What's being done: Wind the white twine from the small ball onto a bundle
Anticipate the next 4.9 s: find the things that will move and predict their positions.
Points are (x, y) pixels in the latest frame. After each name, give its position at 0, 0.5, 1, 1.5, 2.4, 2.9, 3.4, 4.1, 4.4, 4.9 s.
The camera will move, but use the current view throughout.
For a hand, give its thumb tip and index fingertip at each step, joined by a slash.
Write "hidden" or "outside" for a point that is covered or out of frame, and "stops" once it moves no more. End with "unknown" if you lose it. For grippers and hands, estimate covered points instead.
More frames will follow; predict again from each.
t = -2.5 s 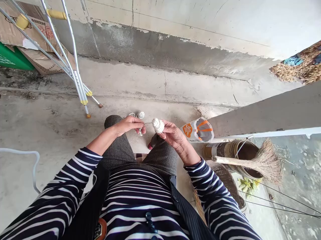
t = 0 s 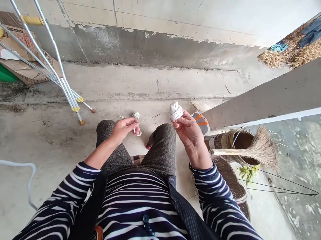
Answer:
white twine bundle: (176, 111) (167, 117) (164, 116) (165, 115) (168, 120) (166, 120) (170, 116) (166, 121) (168, 122) (165, 130)
left hand: (141, 125)/(139, 125) (155, 122)/(154, 123) (154, 124)/(154, 122) (154, 120)/(155, 124) (142, 125)/(146, 124) (152, 129)/(150, 121) (142, 128)/(143, 129) (146, 142)/(144, 150) (145, 138)/(140, 148) (152, 146)/(146, 153)
right hand: (173, 117)/(176, 108) (166, 125)/(166, 117) (163, 123)/(165, 113) (163, 123)/(164, 112) (167, 128)/(169, 120) (166, 127)/(166, 118) (170, 125)/(172, 113) (166, 126)/(168, 118) (168, 127)/(168, 118) (168, 134)/(166, 124)

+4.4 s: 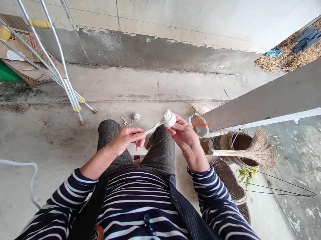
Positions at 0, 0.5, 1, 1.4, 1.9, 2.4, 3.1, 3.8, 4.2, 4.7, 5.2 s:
white twine bundle: (169, 119) (167, 127) (156, 124) (153, 122) (151, 121) (156, 118) (161, 106) (165, 108) (183, 100) (210, 93) (180, 90)
left hand: (147, 134)/(142, 144) (153, 143)/(148, 150) (155, 140)/(152, 149) (151, 137)/(151, 140) (151, 131)/(151, 139) (148, 120)/(147, 125) (149, 117)/(148, 114) (144, 127)/(145, 133) (149, 141)/(148, 148) (147, 145)/(148, 149) (146, 129)/(146, 136)
right hand: (169, 124)/(169, 116) (169, 130)/(167, 121) (161, 126)/(156, 121) (161, 124)/(153, 120) (159, 125)/(150, 121) (163, 123)/(156, 116) (168, 112)/(161, 105) (177, 117)/(168, 109) (193, 110)/(185, 98) (213, 105)/(214, 92) (186, 99)/(182, 88)

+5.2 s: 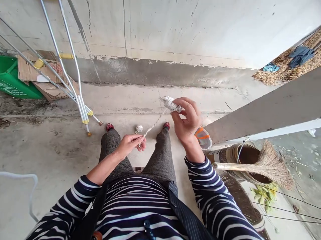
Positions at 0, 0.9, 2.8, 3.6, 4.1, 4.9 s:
white twine bundle: (172, 105) (171, 106) (187, 109) (162, 112) (159, 112) (157, 116)
left hand: (145, 138)/(146, 144) (138, 140)/(140, 141) unknown
right hand: (177, 112)/(172, 103) (170, 110)/(175, 105) (185, 113)/(191, 106) (163, 116)/(165, 110) (160, 114)/(161, 111) (158, 118)/(159, 114)

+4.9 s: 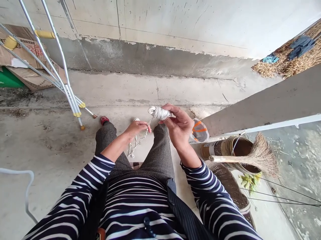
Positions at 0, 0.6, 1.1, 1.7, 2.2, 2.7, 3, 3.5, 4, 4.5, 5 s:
white twine bundle: (160, 113) (165, 114) (170, 105) (155, 121) (147, 136) (144, 145) (152, 140) (149, 143) (151, 141) (147, 146) (144, 149)
left hand: (148, 126)/(151, 131) (141, 120)/(144, 122) (148, 146)/(149, 148) (157, 149)/(153, 154) (148, 113)/(152, 114) (142, 114)/(142, 118) (138, 114)/(134, 119) (147, 129)/(148, 130) (148, 141)/(150, 137) (147, 143)/(147, 147) (144, 141)/(142, 145)
right hand: (161, 116)/(163, 111) (166, 116)/(169, 111) (170, 106)/(172, 103) (161, 124)/(156, 120) (152, 138)/(147, 134) (148, 147)/(144, 141) (156, 144)/(150, 137) (151, 147)/(149, 139) (151, 145)/(152, 138) (148, 148)/(149, 143) (146, 152)/(144, 143)

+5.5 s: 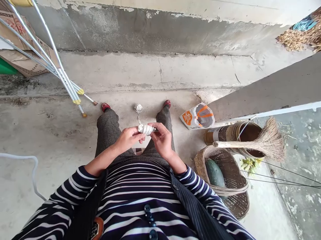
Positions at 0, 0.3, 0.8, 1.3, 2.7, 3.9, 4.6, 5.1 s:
white twine bundle: (146, 129) (147, 131) (162, 121) (160, 123) hidden (183, 97) (199, 94) (166, 100)
left hand: (146, 136)/(145, 139) (147, 135)/(145, 138) (143, 133)/(143, 137) (143, 130)/(143, 135) (119, 81)/(125, 80) (140, 125)/(137, 132) (137, 59)/(143, 61) (156, 113)/(156, 108)
right hand: (149, 131)/(148, 126) (146, 138)/(146, 128) (159, 124)/(161, 120) (161, 127)/(161, 120) unknown

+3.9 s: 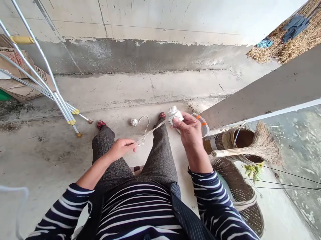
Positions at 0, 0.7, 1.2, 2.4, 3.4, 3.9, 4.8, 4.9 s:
white twine bundle: (175, 116) (187, 116) (159, 121) (150, 127) (150, 126) (144, 146) (149, 132) (154, 130)
left hand: (137, 144)/(134, 151) (129, 86)/(135, 87) (151, 131)/(152, 126) (153, 133)/(153, 130) (141, 146)/(141, 156) (137, 128)/(134, 135) (139, 139)/(139, 144) (137, 141)/(139, 143)
right hand: (173, 119)/(175, 113) (183, 122)/(187, 113) (158, 124)/(158, 118) (148, 131)/(150, 123) (151, 128)/(147, 125) (144, 148)/(141, 140) (150, 136)/(149, 130) (154, 134)/(153, 127)

